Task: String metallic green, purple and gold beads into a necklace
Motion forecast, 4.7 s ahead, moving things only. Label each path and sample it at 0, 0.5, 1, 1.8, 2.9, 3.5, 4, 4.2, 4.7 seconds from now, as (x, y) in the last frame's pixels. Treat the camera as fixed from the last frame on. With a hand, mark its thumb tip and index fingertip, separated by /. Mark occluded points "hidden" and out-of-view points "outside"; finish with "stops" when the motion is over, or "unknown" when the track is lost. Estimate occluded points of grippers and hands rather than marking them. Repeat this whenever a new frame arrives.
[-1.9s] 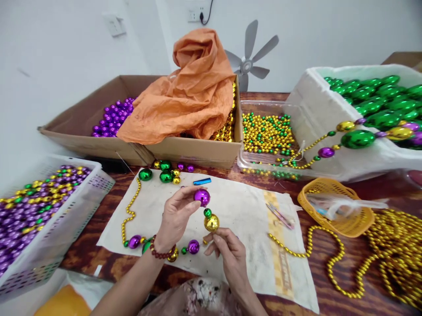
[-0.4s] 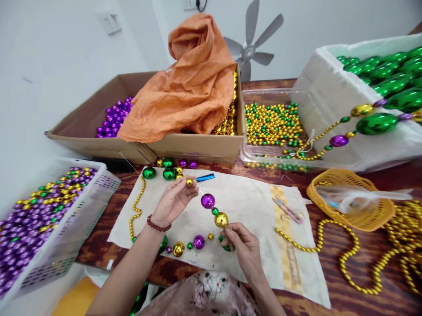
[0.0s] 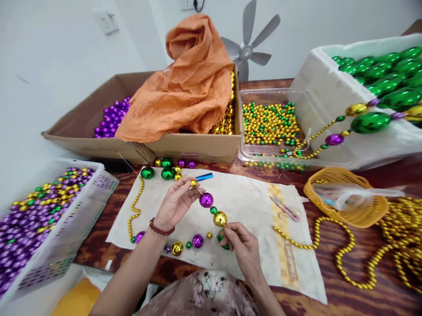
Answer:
green, purple and gold bead necklace: (197, 241) (197, 241) (197, 241) (200, 241) (212, 256) (212, 284) (200, 271) (194, 268) (194, 268)
long threaded needle: (212, 209) (214, 208) (229, 198) (280, 189) (350, 191) outside (345, 124) (278, 128) (248, 182)
large purple bead: (206, 200) (208, 198) (232, 192) (245, 210) (263, 241) (251, 241) (245, 241) (241, 237) (241, 237)
large gold bead: (220, 219) (221, 218) (230, 211) (229, 219) (243, 240) (234, 248) (229, 252) (227, 249) (227, 249)
small green bead: (214, 211) (214, 209) (230, 201) hidden hidden hidden hidden (233, 242) (233, 242)
small gold bead: (193, 183) (199, 184) (231, 179) hidden (262, 233) (253, 233) stops
left hand: (193, 183)/(195, 181) (198, 183)/(200, 179) (232, 172)/(233, 175) (256, 202)/(256, 208) (268, 228)/(265, 230) (254, 232)/(255, 236) (248, 229)/(245, 224) (189, 184)/(190, 182) (166, 184)/(170, 173)
right hand: (226, 227)/(223, 233) (226, 227)/(223, 233) (229, 220)/(228, 225) (290, 181)/(287, 187) (345, 194)/(338, 200) outside unknown

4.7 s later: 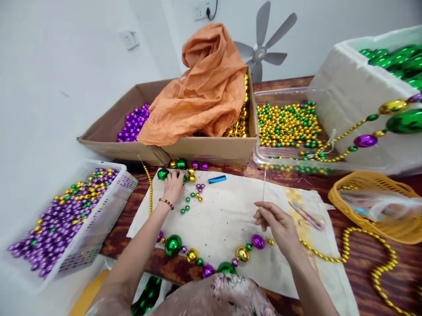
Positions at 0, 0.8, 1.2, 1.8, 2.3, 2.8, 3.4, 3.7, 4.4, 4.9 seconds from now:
long threaded needle: (264, 185) (233, 217) (226, 211) (227, 212) (229, 209) (231, 192) (230, 204) (226, 207) (224, 208) (232, 211)
large green bead: (182, 177) (214, 184) (213, 182) (218, 189) (224, 198) (237, 204) (232, 205) (228, 209) (228, 212) (233, 212)
small purple bead: hidden hidden hidden hidden hidden hidden (201, 188) (204, 183) (208, 184) (226, 202)
left hand: (180, 185)/(184, 175) (209, 177)/(214, 176) (209, 176)/(212, 178) (217, 189)/(217, 179) (226, 198)/(224, 189) (201, 195)/(204, 192) (202, 191)/(202, 190) (203, 182)/(204, 181) (208, 183)/(210, 181) (223, 195)/(223, 198)
right hand: (260, 207)/(256, 205) (240, 229)/(234, 230) (239, 232)/(233, 233) (235, 226)/(228, 226) (235, 219)/(231, 215) (241, 214)/(241, 217) (239, 217)/(237, 221) (237, 219)/(235, 223) (239, 224)/(236, 228) (244, 221)/(241, 224)

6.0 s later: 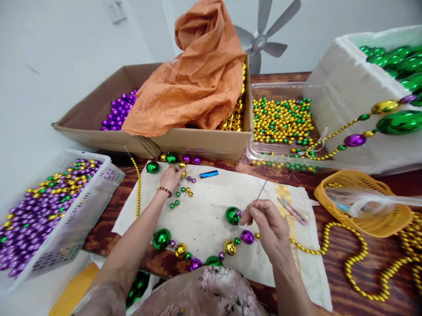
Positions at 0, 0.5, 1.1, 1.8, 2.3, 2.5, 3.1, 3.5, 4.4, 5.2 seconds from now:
long threaded needle: (260, 192) (208, 202) (210, 202) (208, 190) (212, 190) (213, 191) (206, 197) (204, 197) (221, 188) (212, 190)
large green bead: (233, 215) (235, 229) stops
small purple bead: (239, 214) hidden hidden hidden (227, 232) stops
large gold bead: (183, 174) (189, 178) (192, 176) (213, 199) (218, 199) (219, 199) (212, 203) (211, 205) (224, 197) (219, 200)
small green bead: hidden hidden hidden (183, 189) (183, 189) (183, 189) (184, 177) (188, 177) (221, 188) (213, 191)
large purple bead: (197, 161) (197, 161) (197, 161) (197, 161) (197, 161) (197, 161) (197, 161) (197, 161) (196, 160) (194, 172)
left hand: (186, 168)/(180, 171) (189, 179)/(190, 170) (190, 176)/(192, 169) (210, 201)/(213, 190) (189, 180)/(194, 176) (185, 182)/(188, 177) (183, 177)/(185, 175) (187, 174)/(190, 177) (196, 164)/(196, 157) (196, 174)/(194, 167)
right hand: (252, 208)/(248, 213) (222, 218)/(216, 219) (222, 220)/(217, 221) (219, 210)/(214, 210) (224, 209)/(220, 211) (226, 209)/(221, 211) (221, 212)/(215, 214) (221, 214)/(215, 215) (228, 208)/(225, 211) (224, 209)/(220, 212)

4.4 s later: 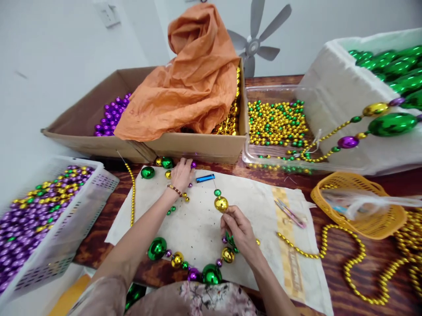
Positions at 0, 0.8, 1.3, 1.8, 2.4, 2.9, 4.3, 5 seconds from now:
long threaded needle: (218, 193) (209, 196) (204, 199) (204, 197) (205, 198) (202, 197) (213, 192) (205, 199)
large gold bead: (221, 204) (216, 207) (211, 209) (212, 209) (211, 207) (209, 207) (218, 201) (213, 207)
small green bead: (218, 193) (210, 197) (205, 200) (205, 199) (205, 197) (202, 197) (213, 192) (205, 200)
large purple bead: (193, 164) (189, 179) (187, 175) (189, 178) (194, 183) (191, 184) (208, 184) (199, 192)
small gold bead: hidden hidden hidden hidden hidden hidden (186, 197) (184, 179)
left hand: (193, 168)/(192, 161) (192, 180)/(190, 173) (185, 173)/(184, 170) (189, 179)/(187, 171) (193, 186)/(192, 177) (190, 185)/(190, 178) (189, 191)/(191, 188) (182, 177)/(184, 177)
right hand: (225, 214)/(222, 218) (221, 215)/(218, 218) (219, 217)/(215, 221) (219, 217)/(216, 221) (219, 215)/(216, 219) (217, 216)/(212, 216) (222, 208)/(222, 212) (221, 214)/(218, 218)

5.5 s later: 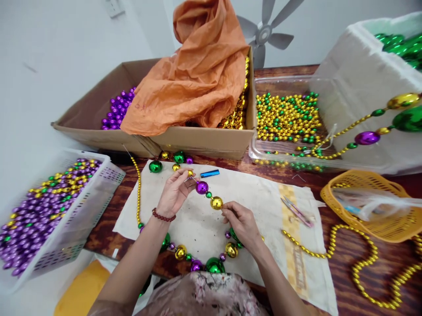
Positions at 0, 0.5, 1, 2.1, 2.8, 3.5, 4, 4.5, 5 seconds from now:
green, purple and gold bead necklace: (196, 265) (196, 265) (196, 265) (196, 278) (200, 280) (195, 268) stops
long threaded needle: (208, 195) (211, 193) (207, 179) (211, 182) hidden (225, 69) (215, 174) (201, 191) (203, 199)
large gold bead: (216, 203) (219, 201) (230, 199) hidden (243, 227) (240, 223) stops
small green bead: (209, 195) (212, 193) (224, 194) hidden hidden (234, 229) (234, 229) hidden hidden
large purple bead: (202, 187) (205, 186) (219, 190) hidden (234, 229) (224, 230) stops
small gold bead: (191, 173) (198, 178) (212, 182) hidden hidden (217, 224) stops
large green bead: (155, 166) (155, 166) (155, 166) (155, 166) (155, 166) (155, 166) (157, 167) (175, 172) (181, 170)
left hand: (190, 171)/(190, 171) (198, 177)/(197, 172) (212, 180)/(214, 182) unknown
right hand: (224, 209)/(222, 213) (226, 207)/(224, 211) (235, 204)/(232, 203) (215, 180)/(212, 185) (291, 38)/(279, 78) (230, 140)/(226, 141) (222, 197)/(219, 198) (213, 207)/(208, 208) (216, 215)/(210, 215)

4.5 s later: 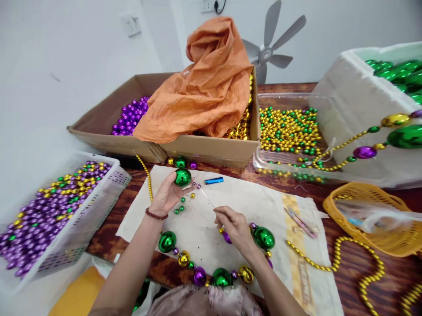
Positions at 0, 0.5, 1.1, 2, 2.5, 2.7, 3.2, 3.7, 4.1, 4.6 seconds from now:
long threaded needle: (206, 197) (208, 204) (207, 202) (207, 199) (219, 196) (216, 199) (216, 199) (215, 199) stops
large green bead: (183, 177) (189, 175) (193, 179) (204, 189) (220, 197) (217, 200) (216, 200) (216, 200) (215, 203) (214, 203)
left hand: (177, 172)/(182, 171) (181, 163)/(192, 167) (186, 170)/(194, 167) (202, 185)/(206, 180) (186, 191)/(190, 190) (192, 197)/(195, 194) (197, 189)/(199, 186) (197, 180)/(197, 179) (190, 178)/(193, 176) (192, 178)/(195, 176)
right hand: (218, 213)/(213, 214) (221, 221)/(215, 222) (218, 218)/(212, 218) (212, 211)/(206, 207) (226, 208)/(223, 209) (225, 210)/(222, 211) (225, 211)/(222, 212) (225, 211)/(222, 213) (225, 214)/(221, 216) (224, 214)/(221, 216)

